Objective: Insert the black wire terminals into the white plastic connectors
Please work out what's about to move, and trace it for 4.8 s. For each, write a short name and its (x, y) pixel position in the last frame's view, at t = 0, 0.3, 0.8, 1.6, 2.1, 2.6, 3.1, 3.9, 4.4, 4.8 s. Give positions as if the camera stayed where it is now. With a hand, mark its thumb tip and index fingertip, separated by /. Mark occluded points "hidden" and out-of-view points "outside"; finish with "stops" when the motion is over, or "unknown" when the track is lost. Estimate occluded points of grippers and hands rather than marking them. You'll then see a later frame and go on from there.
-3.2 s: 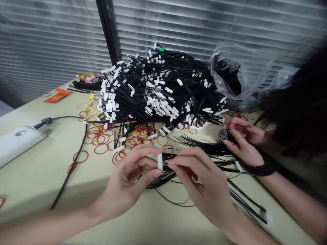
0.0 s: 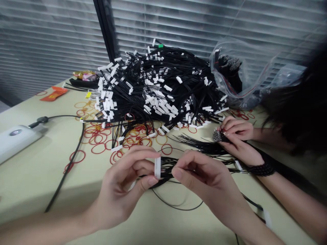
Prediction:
white plastic connector with black wires: (157, 167) (157, 165) (155, 162) (156, 167) (157, 171) (158, 170) (153, 155) (158, 166) (160, 169) (160, 170)
thin black wire with terminal: (179, 210) (177, 201) (175, 198) (175, 202) (174, 207) (174, 204) (182, 184) (179, 208) stops
left hand: (153, 177)/(160, 157) (154, 172)/(159, 154) (155, 168)/(158, 150) (156, 175)/(160, 156) (156, 179)/(162, 159) (154, 177)/(162, 158) (152, 164)/(157, 146) (155, 173)/(162, 156) (155, 176)/(163, 157) (156, 177)/(164, 161)
right hand: (173, 170)/(178, 176) (174, 173)/(175, 174) (174, 169)/(172, 170) (171, 173)/(171, 174) (169, 174)/(169, 177) (171, 173)/(171, 175) (188, 164)/(186, 162) (172, 170)/(174, 177) (173, 171)/(175, 180) (170, 176)/(174, 181)

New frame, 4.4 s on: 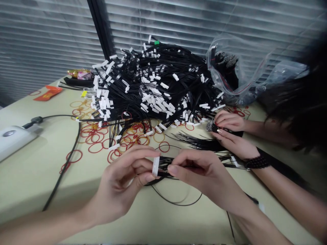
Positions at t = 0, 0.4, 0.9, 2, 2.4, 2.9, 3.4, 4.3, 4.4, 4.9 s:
white plastic connector with black wires: (156, 166) (156, 167) (155, 167) (157, 168) (157, 165) (154, 161) (143, 139) (145, 139) (144, 138) (141, 138)
thin black wire with terminal: (178, 205) (177, 205) (175, 214) (176, 191) (175, 196) (177, 194) (223, 213) stops
left hand: (152, 173)/(159, 154) (152, 174)/(160, 158) (151, 170)/(161, 158) (157, 180)/(161, 156) (159, 177)/(162, 154) (156, 174)/(157, 150) (146, 143)/(144, 134) (149, 145)/(144, 132) (148, 147)/(144, 132) (147, 144)/(142, 130)
right hand: (168, 168)/(171, 177) (166, 172)/(170, 177) (162, 170)/(162, 176) (179, 167)/(168, 171) (178, 165)/(168, 167) (181, 163)/(173, 159) (195, 127)/(192, 128) unknown

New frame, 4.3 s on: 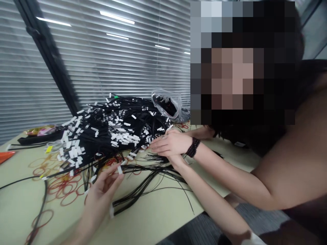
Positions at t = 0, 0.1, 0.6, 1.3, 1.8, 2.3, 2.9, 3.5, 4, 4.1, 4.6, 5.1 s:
white plastic connector with black wires: (120, 170) (120, 170) (117, 170) (114, 168) (112, 168) (114, 169) (114, 168) (115, 169) (122, 172) (125, 173) (128, 175) (128, 176)
thin black wire with terminal: hidden hidden hidden hidden (130, 162) (229, 66) (263, 174) hidden hidden hidden hidden (215, 179)
left hand: (123, 173)/(119, 165) (123, 175)/(119, 166) (122, 173)/(117, 164) (120, 171)/(115, 162) (117, 171)/(113, 162) (119, 172)/(114, 161) (117, 171)/(114, 160) (119, 175)/(115, 161) (125, 177)/(123, 164) (129, 179)/(126, 166) (131, 181)/(129, 168) (131, 182)/(128, 169)

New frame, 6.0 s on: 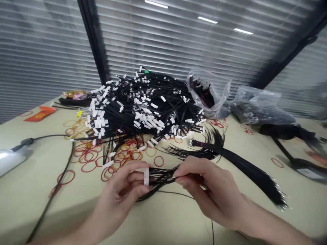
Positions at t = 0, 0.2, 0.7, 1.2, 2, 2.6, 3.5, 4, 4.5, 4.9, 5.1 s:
white plastic connector with black wires: (146, 177) (141, 173) (143, 187) (141, 189) (140, 186) (141, 188) (143, 188) (145, 186) stops
thin black wire with terminal: (175, 178) (163, 174) (152, 186) (149, 190) (152, 185) (151, 189) (151, 188) (151, 186) (164, 172) (158, 184) (156, 184)
left hand: (148, 184)/(147, 166) (144, 179)/(144, 162) (144, 193)/(145, 175) (140, 193)/(143, 177) (142, 189)/(142, 173) (143, 191)/(143, 176) (144, 192)/(145, 177) (147, 193)/(147, 176) (147, 195)/(145, 170) (148, 194)/(147, 171) (147, 193)/(148, 172)
right hand: (178, 181)/(179, 179) (169, 176)/(166, 175) (163, 185)/(156, 188) (159, 186)/(154, 190) (159, 186)/(155, 185) (158, 183)/(156, 187) (160, 189)/(152, 191) (162, 185)/(152, 189) (169, 172)/(165, 175) (159, 182)/(163, 191) (156, 184)/(161, 194)

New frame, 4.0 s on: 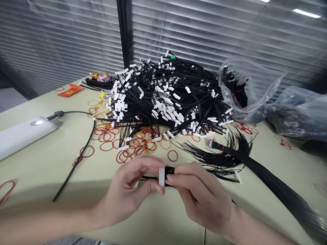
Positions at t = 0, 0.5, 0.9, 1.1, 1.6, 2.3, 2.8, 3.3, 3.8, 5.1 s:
white plastic connector with black wires: (161, 177) (162, 173) (162, 174) (162, 175) (162, 176) (161, 172) (161, 175) (160, 177) (160, 170) (159, 165)
thin black wire with terminal: (168, 178) (183, 168) (176, 179) (174, 179) (173, 177) (168, 173) (168, 177) (165, 179) (167, 171) (175, 163)
left hand: (162, 184)/(166, 168) (162, 187)/(166, 161) (164, 186)/(168, 163) (163, 185)/(168, 164) (162, 184)/(168, 165) (160, 178)/(165, 163) (161, 182)/(165, 164) (157, 178)/(168, 167) (159, 176)/(164, 160) (159, 171)/(164, 155)
right hand: (179, 181)/(168, 182) (189, 170)/(185, 172) (177, 177)/(181, 188) (174, 178)/(179, 190) (175, 178)/(175, 188) (172, 175)/(170, 178) (179, 182)/(170, 176) (177, 190)/(168, 179) (175, 175)/(171, 171) (183, 166)/(178, 166)

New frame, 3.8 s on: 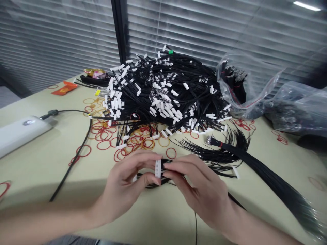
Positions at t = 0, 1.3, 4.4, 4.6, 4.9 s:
white plastic connector with black wires: (158, 169) (156, 163) hidden (204, 143) hidden
thin black wire with terminal: (165, 169) (172, 161) hidden hidden hidden
right hand: (173, 173)/(168, 169) (180, 164)/(176, 164) unknown

